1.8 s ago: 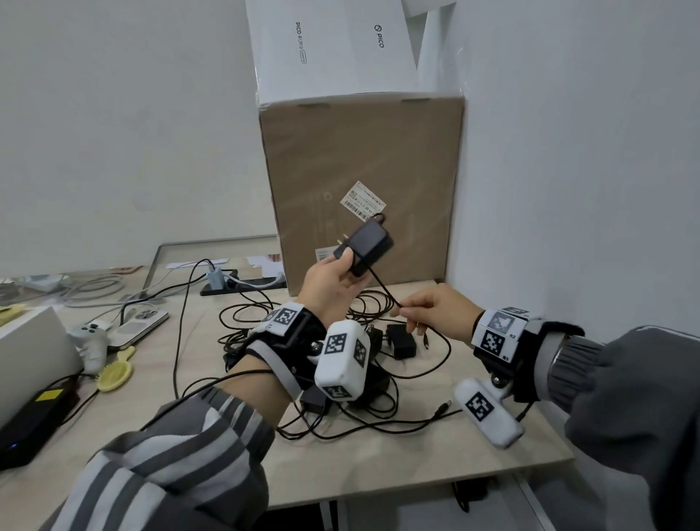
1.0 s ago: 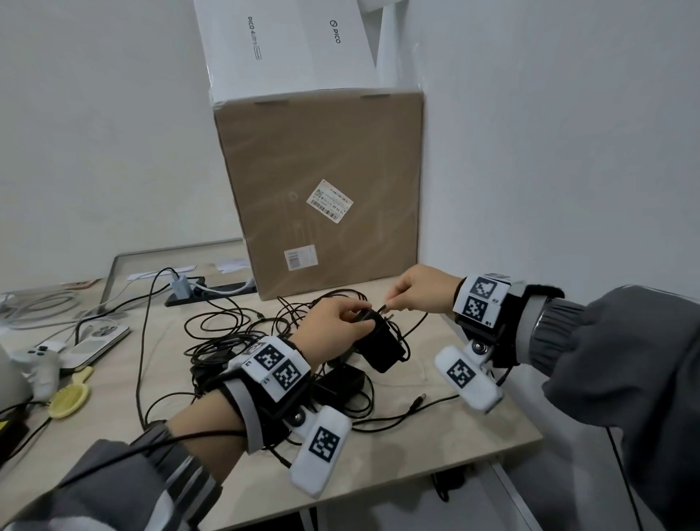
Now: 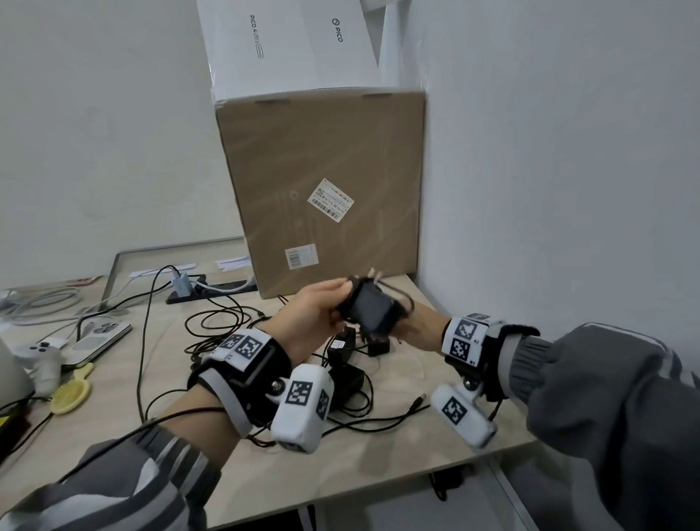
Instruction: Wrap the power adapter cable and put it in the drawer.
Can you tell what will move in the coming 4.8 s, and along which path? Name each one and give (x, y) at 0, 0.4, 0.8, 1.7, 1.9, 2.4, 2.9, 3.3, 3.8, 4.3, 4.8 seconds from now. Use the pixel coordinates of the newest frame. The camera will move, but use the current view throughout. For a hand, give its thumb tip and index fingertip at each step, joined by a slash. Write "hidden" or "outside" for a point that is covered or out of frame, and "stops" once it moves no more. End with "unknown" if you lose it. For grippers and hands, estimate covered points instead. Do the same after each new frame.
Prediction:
black power adapter with cable: (373, 308) (356, 300) (313, 232) (273, 159) (328, 226) (358, 286) (354, 279) (307, 223) (364, 294) (351, 305) (345, 277)
left hand: (355, 289)/(368, 285) (348, 272)/(355, 266) (302, 209)/(302, 201) (257, 172)/(270, 172) (301, 210)/(315, 206) (347, 264)/(347, 261) (336, 260)/(336, 258) (285, 228)/(294, 232) (345, 270)/(356, 271) (339, 287)/(334, 285) (329, 273)/(327, 275)
right hand: (369, 328)/(375, 336) (364, 278)/(370, 277) (337, 182)/(353, 187) (341, 250)/(333, 261) (376, 218)/(369, 224) (368, 232)/(368, 234) (369, 230)/(371, 238) (344, 261)/(338, 279) (391, 253)/(388, 262) (370, 262)/(369, 272) (366, 289)/(356, 294)

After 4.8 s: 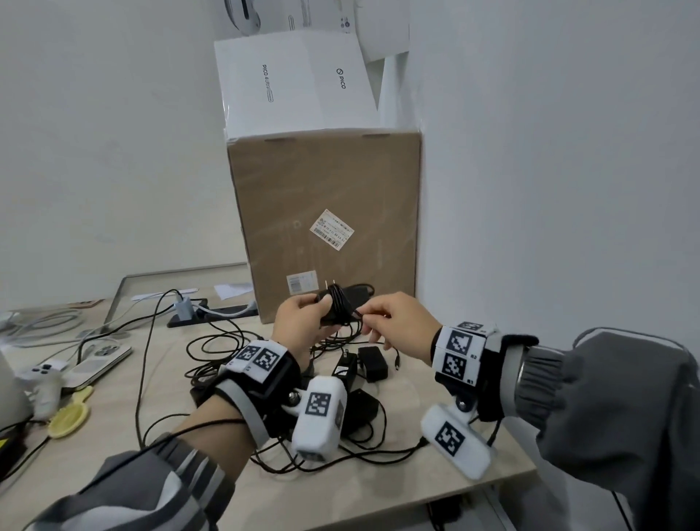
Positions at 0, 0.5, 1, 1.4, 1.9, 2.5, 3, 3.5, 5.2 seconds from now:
black power adapter with cable: (345, 303) (397, 351) (447, 459) outside outside outside outside outside (402, 517)
white desk drawer: (427, 518) (427, 518) (427, 518) (427, 518) (427, 518) (427, 518) (427, 518) (427, 518) outside
left hand: (329, 298)/(327, 300) (375, 345)/(387, 350) (418, 439)/(440, 466) outside outside outside outside (452, 512)/outside (399, 476)/(394, 514)
right hand: (364, 315)/(354, 319) (384, 379)/(385, 353) (425, 478)/(425, 448) outside outside outside outside outside/(442, 468) outside

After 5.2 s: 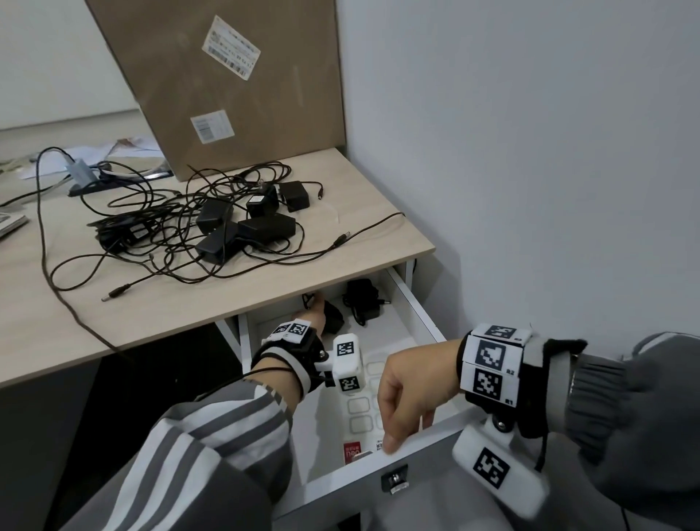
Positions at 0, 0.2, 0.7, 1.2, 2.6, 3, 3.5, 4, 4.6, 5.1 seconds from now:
black power adapter with cable: (329, 315) (330, 316) (337, 309) stops
larger black power adapter with cable: (267, 229) (267, 229) (267, 229) (267, 229) (267, 229) (267, 229) (260, 226) (292, 79) (285, 131) (205, 84)
white desk drawer: (366, 400) (363, 384) stops
left hand: (323, 284)/(325, 317) (325, 302)/(319, 312) (336, 306)/(338, 315) (340, 309)/(342, 314) (313, 271)/(322, 278) (215, 231)/(226, 222) (225, 251)/(224, 223) (177, 233)/(182, 237) (269, 85)/(309, 127) (192, 49)/(220, 78)
right hand: (375, 447)/(385, 439) (376, 450)/(386, 441) (375, 450)/(386, 443) (376, 452)/(384, 446) (341, 361)/(344, 368) (286, 227)/(281, 224) (271, 246)/(264, 219) (271, 64)/(287, 83) (245, 141)/(272, 115) (271, 196)/(253, 212)

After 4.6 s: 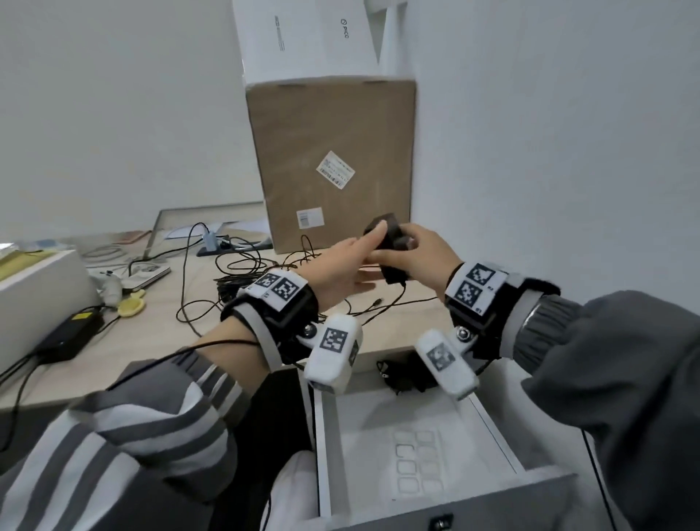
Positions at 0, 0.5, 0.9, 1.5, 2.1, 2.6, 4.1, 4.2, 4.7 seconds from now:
larger black power adapter with cable: (388, 247) (349, 221) (341, 249) (369, 294) (314, 251) (273, 215) (369, 315) (368, 309) (360, 306)
left hand: (386, 225)/(401, 245) (347, 204)/(352, 213) (340, 253)/(337, 242) (369, 298)/(365, 277) (291, 245)/(306, 252) (251, 213)/(260, 216) (377, 310)/(356, 274) (377, 306)/(357, 273) (374, 306)/(359, 280)
right hand: (365, 252)/(379, 235) (373, 283)/(362, 293) (406, 247)/(391, 256) (404, 268)/(413, 283) (379, 277)/(372, 288) (406, 250)/(414, 267) (374, 274)/(376, 285) (369, 280)/(373, 294) (379, 262)/(378, 277)

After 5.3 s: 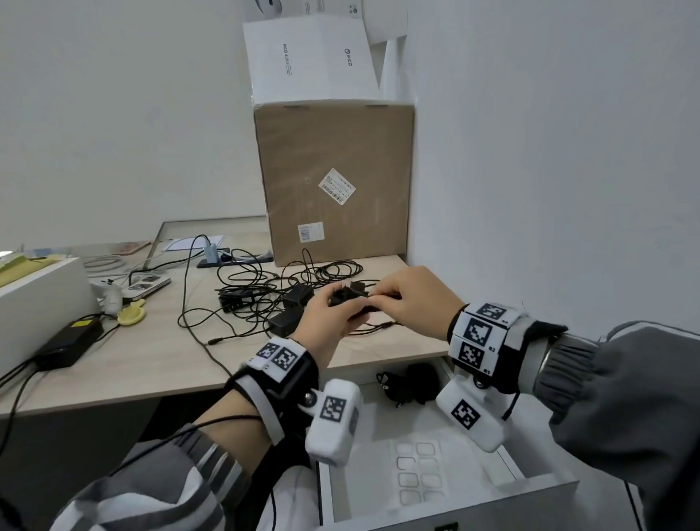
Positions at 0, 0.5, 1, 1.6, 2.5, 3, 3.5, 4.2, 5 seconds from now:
larger black power adapter with cable: (348, 299) (357, 272) (327, 259) (339, 288) (322, 182) (299, 44) (305, 87) (338, 196) (308, 162)
left hand: (367, 304)/(362, 293) (341, 267)/(355, 268) (299, 239)/(330, 249) (342, 268)/(329, 275) (310, 173)/(314, 181) (287, 34)/(290, 45) (283, 74)/(294, 92) (345, 168)/(327, 188) (303, 123)/(305, 148)
right hand: (369, 295)/(375, 313) (356, 307)/(366, 324) (379, 305)/(388, 326) (349, 264)/(348, 276) (348, 200)/(340, 201) (334, 69)/(333, 71) (312, 128)/(305, 135) (341, 179)/(349, 187) (338, 185)/(341, 198)

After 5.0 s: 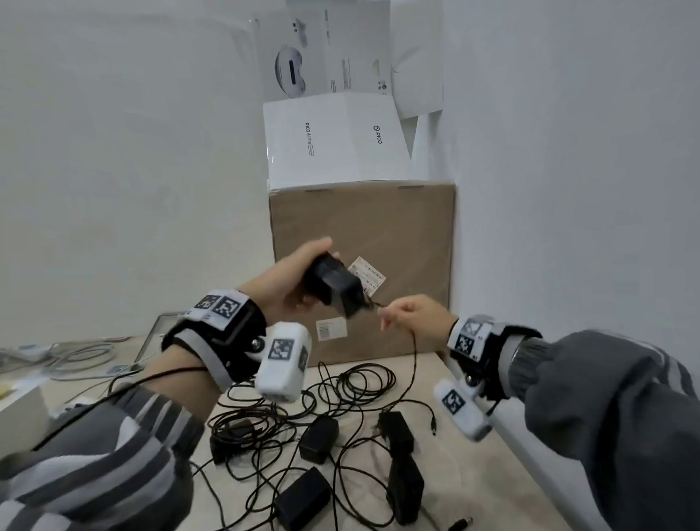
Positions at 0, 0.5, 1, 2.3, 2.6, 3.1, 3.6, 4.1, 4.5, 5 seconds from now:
larger black power adapter with cable: (336, 285) (323, 259) (352, 324) (342, 259) (356, 257) (373, 327) (370, 273) (359, 346) (369, 297) (402, 403)
black power adapter with white label: (405, 487) (411, 482) (399, 482) (439, 479) (468, 522) stops
left hand: (330, 237)/(332, 270) (288, 242)/(315, 262) (353, 285)/(333, 318) (313, 231)/(324, 263) (322, 230)/(345, 255) (372, 289)/(354, 321) (333, 245)/(359, 268) (365, 313)/(343, 338) (336, 272)/(354, 292) (408, 361)/(411, 381)
right hand: (376, 311)/(380, 332) (348, 319)/(345, 337) (365, 301)/(360, 317) (369, 275)/(354, 284) (378, 297)/(380, 317) (389, 288)/(386, 307) (367, 319)/(380, 350) (390, 308)/(387, 323) (373, 334)/(376, 349) (418, 397)/(399, 397)

